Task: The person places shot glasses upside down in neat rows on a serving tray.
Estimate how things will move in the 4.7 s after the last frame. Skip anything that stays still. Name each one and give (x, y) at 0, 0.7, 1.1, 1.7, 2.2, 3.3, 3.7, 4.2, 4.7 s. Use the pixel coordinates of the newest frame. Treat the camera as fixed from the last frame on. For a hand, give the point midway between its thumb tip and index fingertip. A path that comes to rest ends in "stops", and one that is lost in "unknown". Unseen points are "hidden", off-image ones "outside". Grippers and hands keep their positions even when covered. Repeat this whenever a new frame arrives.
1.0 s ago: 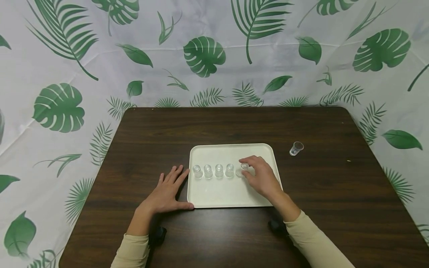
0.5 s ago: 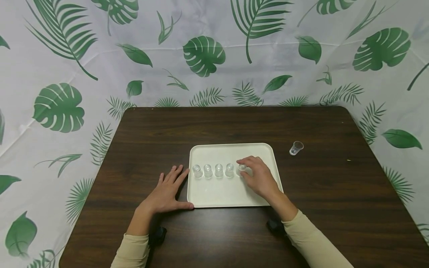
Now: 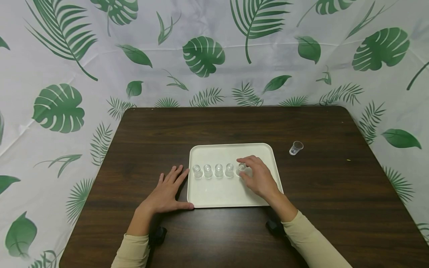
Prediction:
clear shot glass: (296, 147) (296, 147) (296, 147) (296, 148) (296, 147) (296, 147) (285, 147) (266, 157) (257, 167)
right hand: (240, 167) (270, 152) (301, 144) (298, 150) (296, 149) (296, 149) (287, 149) (267, 158) (257, 166)

